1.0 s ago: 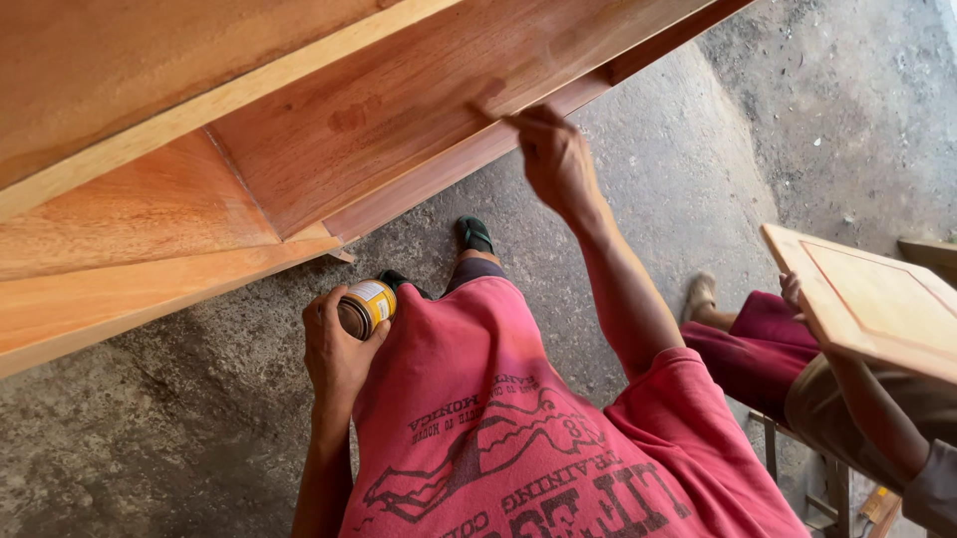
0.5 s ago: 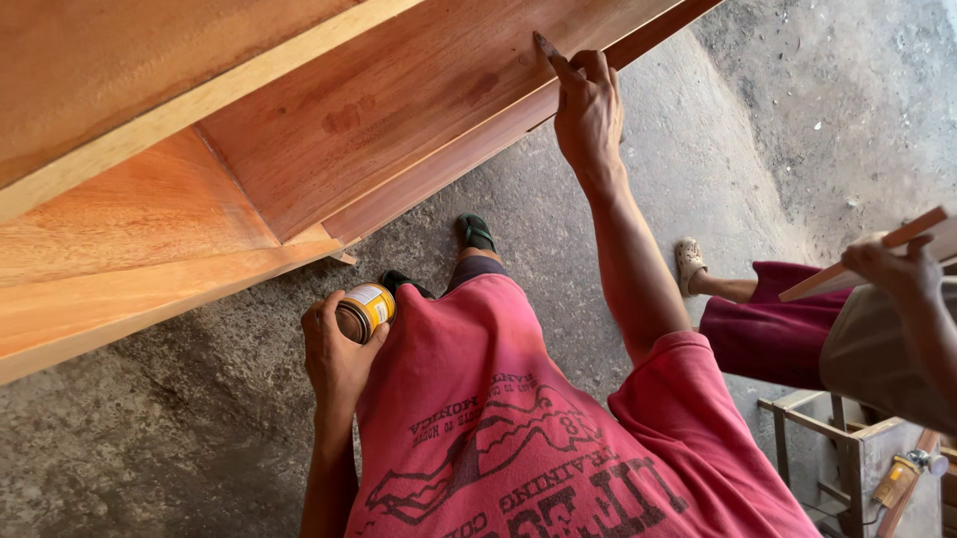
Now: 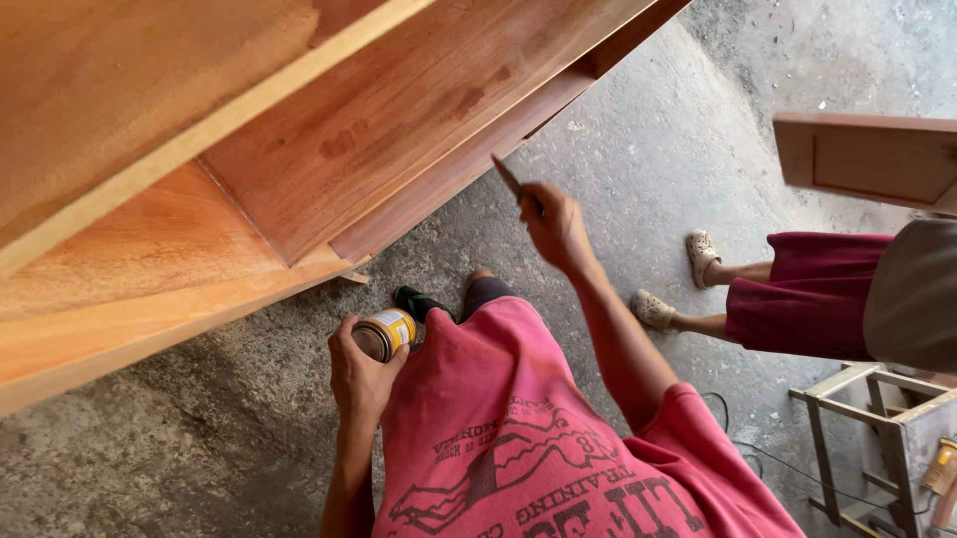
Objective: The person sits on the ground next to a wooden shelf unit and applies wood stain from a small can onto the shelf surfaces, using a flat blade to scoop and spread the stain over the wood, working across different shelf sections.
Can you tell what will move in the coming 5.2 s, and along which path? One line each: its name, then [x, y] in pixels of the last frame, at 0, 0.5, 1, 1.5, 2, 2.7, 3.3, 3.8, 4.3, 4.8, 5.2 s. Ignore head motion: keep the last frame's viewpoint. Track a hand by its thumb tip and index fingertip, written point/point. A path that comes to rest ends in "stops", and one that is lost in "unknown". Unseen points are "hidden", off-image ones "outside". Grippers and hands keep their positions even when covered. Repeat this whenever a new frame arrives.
small yellow-labeled stain can: [384, 333] [453, 329] [380, 247] [342, 172] [343, 169] [389, 188] [340, 174] stops
flat blade knife with dark handle: [517, 188] [518, 282] [555, 335] [522, 274] [502, 228] [429, 198] [601, 98] [611, 2] outside [588, 3] [579, 7]
left hand: [406, 347]/[352, 315] [467, 348]/[421, 303] [410, 265]/[339, 209] [386, 185]/[312, 127] [310, 153]/[267, 110] [373, 232]/[348, 135] [372, 176]/[339, 131] [356, 156]/[332, 137] stops
right hand: [525, 197]/[518, 191] [528, 302]/[520, 282] [573, 360]/[565, 336] [530, 295]/[534, 268] [525, 253]/[523, 221] [446, 212]/[440, 191] [613, 125]/[613, 103] [622, 8]/outside [613, 18]/outside [607, 9]/outside [591, 8]/outside

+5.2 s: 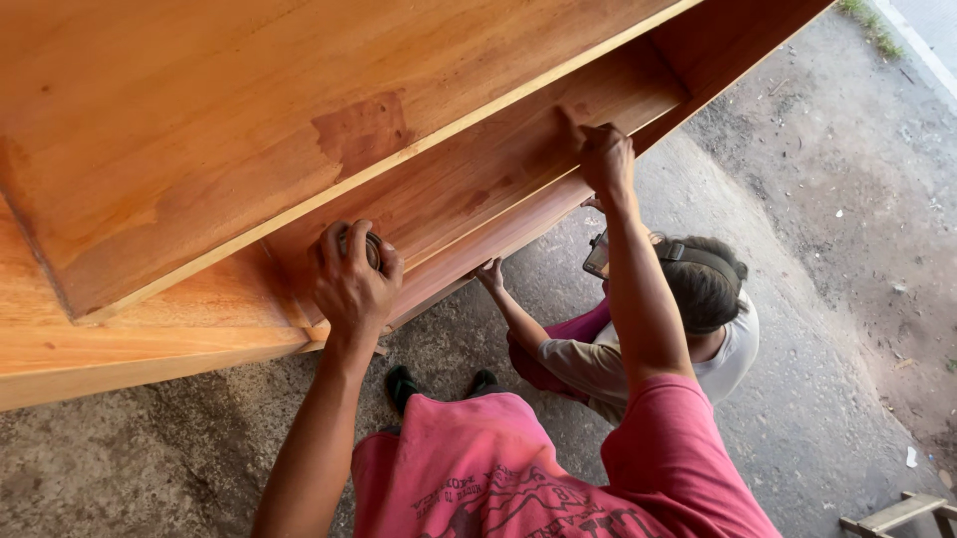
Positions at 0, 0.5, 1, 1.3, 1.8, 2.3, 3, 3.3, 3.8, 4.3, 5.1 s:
small yellow-labeled stain can: [362, 251] [375, 242] [372, 248] [371, 249] [371, 248] [379, 245] [394, 285] [393, 307] [378, 473] [389, 458] [377, 460]
flat blade knife with dark handle: [577, 131] [527, 199] [459, 231] [467, 258] [494, 257] [474, 269] [520, 281] [487, 275] [401, 310] [309, 332] [360, 319]
left hand: [380, 242]/[363, 225] [394, 231]/[373, 218] [392, 239]/[370, 219] [392, 239]/[371, 220] [392, 240]/[373, 221] [403, 237]/[377, 217] [425, 317]/[403, 253] [424, 330]/[394, 288] [400, 468]/[340, 460] [411, 459]/[348, 451] [401, 460]/[334, 458]
right hand: [588, 133]/[575, 117] [535, 219]/[529, 202] [466, 246]/[457, 224] [470, 280]/[466, 247] [507, 277]/[506, 257] [491, 278]/[488, 248] [521, 300]/[523, 289] [496, 290]/[491, 278] [419, 320]/[405, 309] [331, 340]/[313, 330] [367, 329]/[353, 318]

